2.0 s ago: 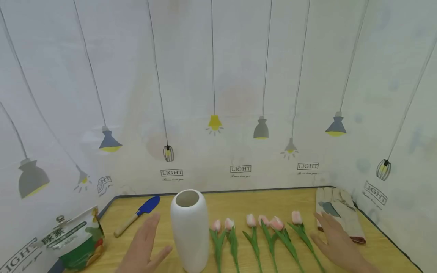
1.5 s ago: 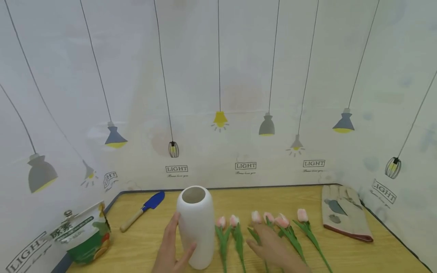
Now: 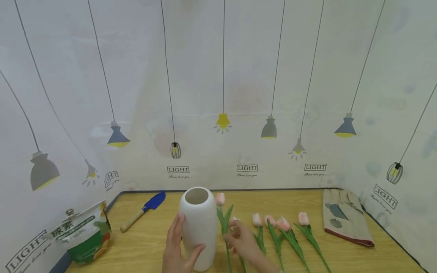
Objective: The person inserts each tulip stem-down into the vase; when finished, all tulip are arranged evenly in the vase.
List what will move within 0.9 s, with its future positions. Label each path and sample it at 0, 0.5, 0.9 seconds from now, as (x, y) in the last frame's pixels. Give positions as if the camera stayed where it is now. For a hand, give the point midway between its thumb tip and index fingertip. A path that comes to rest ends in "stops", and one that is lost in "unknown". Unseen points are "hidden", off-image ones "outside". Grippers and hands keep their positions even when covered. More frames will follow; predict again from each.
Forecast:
pink tulip: (225, 227) (228, 162) (225, 117)
right hand: (225, 225) (227, 165) (224, 121)

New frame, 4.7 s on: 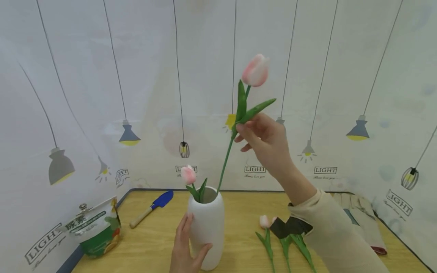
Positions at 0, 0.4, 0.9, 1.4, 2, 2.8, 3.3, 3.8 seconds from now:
pink tulip: (239, 121) (235, 135) (205, 185) stops
pale pink tulip: (268, 243) (268, 243) (268, 243) (268, 243) (266, 242) (265, 238) (255, 203) (241, 139)
right hand: (238, 128) (232, 140) (210, 188) (238, 198) (265, 242) (263, 233) (253, 202) (240, 141)

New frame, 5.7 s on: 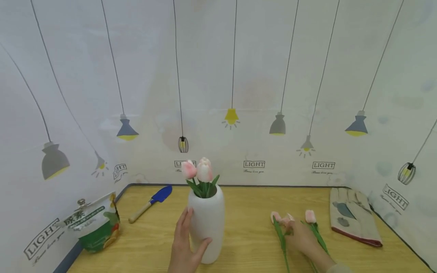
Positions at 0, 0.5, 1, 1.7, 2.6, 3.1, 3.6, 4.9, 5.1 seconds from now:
pink tulip: (282, 239) (279, 238) (271, 226) (243, 135) (216, 170) (215, 179) stops
open pink tulip: (293, 227) (293, 227) (293, 227) (293, 227) (293, 227) (293, 227) (293, 227) (268, 188) (258, 152)
right hand: (281, 229) (275, 235) (268, 223) (241, 136) (217, 173) (237, 189) (302, 226) (266, 184) (256, 149)

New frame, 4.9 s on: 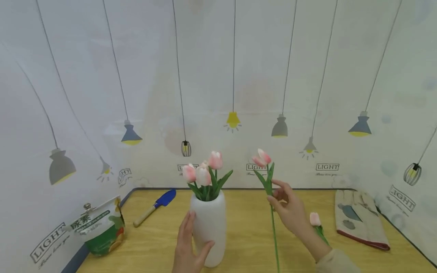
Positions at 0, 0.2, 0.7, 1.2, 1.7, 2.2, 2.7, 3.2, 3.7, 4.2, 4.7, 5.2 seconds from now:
open pink tulip: (269, 190) (257, 154) (243, 121) (220, 177) (211, 191) stops
pink tulip: (320, 234) (320, 234) (320, 234) (320, 234) (320, 234) (320, 234) (323, 241) (311, 235) (263, 167) (254, 124) (254, 124) hidden
right hand: (267, 186) (257, 151) (245, 120) (223, 177) (224, 199) (279, 216) (322, 234) (309, 230) (265, 169) (258, 122) (253, 126) unknown

